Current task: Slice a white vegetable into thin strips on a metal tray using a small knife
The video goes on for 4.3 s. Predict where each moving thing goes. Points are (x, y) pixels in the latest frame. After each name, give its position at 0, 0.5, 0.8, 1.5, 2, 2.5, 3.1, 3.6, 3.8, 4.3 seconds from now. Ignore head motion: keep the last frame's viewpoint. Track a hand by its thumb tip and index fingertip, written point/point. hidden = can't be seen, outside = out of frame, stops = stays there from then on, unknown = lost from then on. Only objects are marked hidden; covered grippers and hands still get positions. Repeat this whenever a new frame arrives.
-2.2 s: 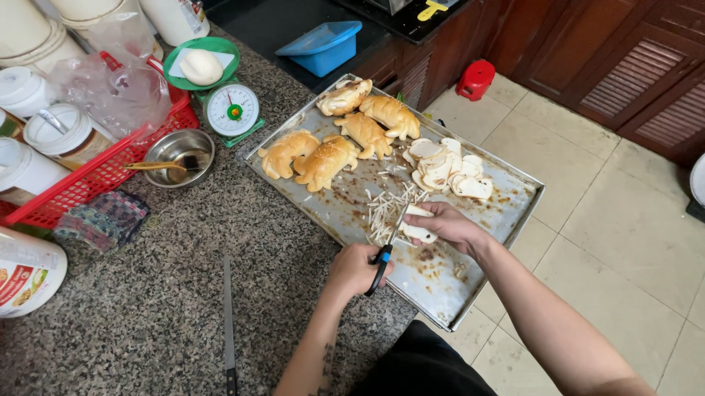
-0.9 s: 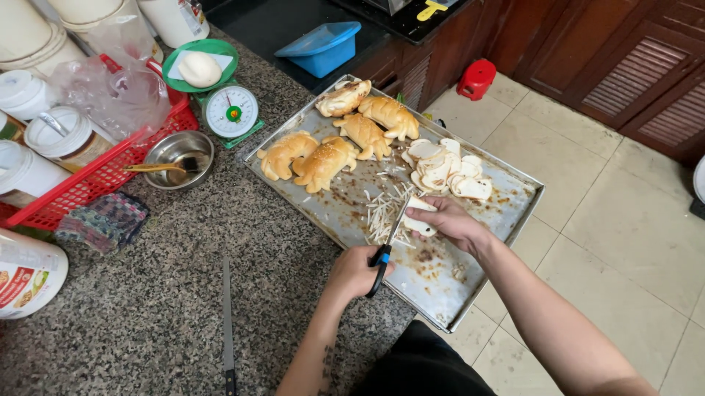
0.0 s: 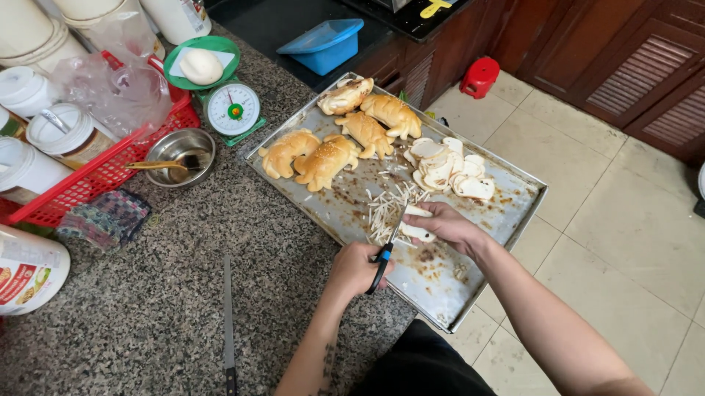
left hand: (399, 269)/(391, 272) (403, 264)/(390, 251) (403, 265)/(390, 251) (402, 267)/(393, 270) (401, 269)/(392, 274) (403, 266)/(392, 256) (401, 269)/(391, 275) (401, 268)/(392, 272) (403, 270)/(393, 274) (396, 261)/(388, 270)
right hand: (399, 218)/(405, 221) (412, 204)/(415, 206) (409, 205)/(412, 208) (405, 214)/(407, 216) (403, 214)/(408, 217) (412, 204)/(415, 207) (410, 209)/(412, 211) (404, 215)/(408, 216) (403, 215)/(407, 217) (412, 205)/(416, 209)

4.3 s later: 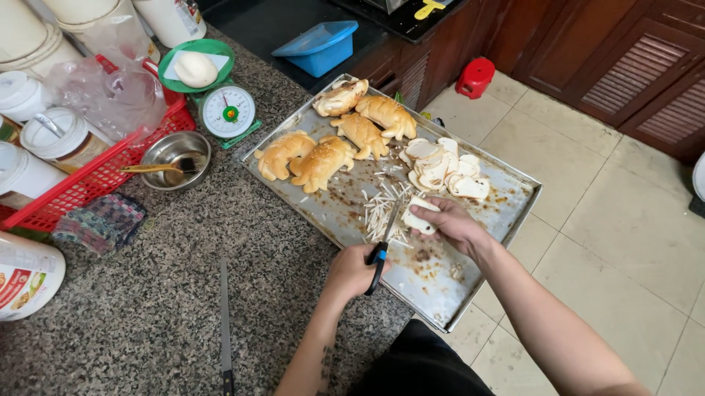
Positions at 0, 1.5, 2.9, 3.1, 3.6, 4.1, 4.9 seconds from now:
left hand: (392, 262)/(384, 270) (400, 271)/(392, 275) (402, 269)/(394, 268) (401, 269)/(393, 270) (400, 272)/(393, 276) (399, 269)/(387, 254) (398, 271)/(392, 275)
right hand: (407, 205)/(411, 209) (400, 218)/(405, 221) (405, 213)/(408, 217) (405, 216)/(409, 220) (402, 221)/(408, 225) (411, 209)/(413, 211) (407, 220)/(408, 221)

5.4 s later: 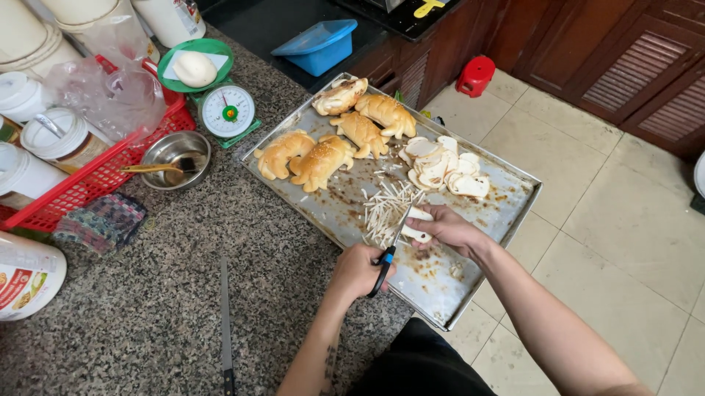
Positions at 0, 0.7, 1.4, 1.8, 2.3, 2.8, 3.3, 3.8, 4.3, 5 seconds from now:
left hand: (398, 272)/(392, 275) (398, 262)/(386, 247) (400, 267)/(396, 265) (404, 270)/(394, 274) (403, 272)/(394, 278) (397, 263)/(385, 248) (395, 266)/(391, 263) (397, 268)/(393, 270) (400, 270)/(394, 273) (400, 266)/(393, 260)
right hand: (402, 221)/(405, 223) (411, 208)/(413, 212) (410, 210)/(411, 214) (408, 215)/(409, 218) (404, 219)/(408, 223) (410, 210)/(412, 212) (408, 213)/(409, 215) (405, 217)/(407, 217) (404, 218)/(406, 221) (410, 209)/(411, 211)

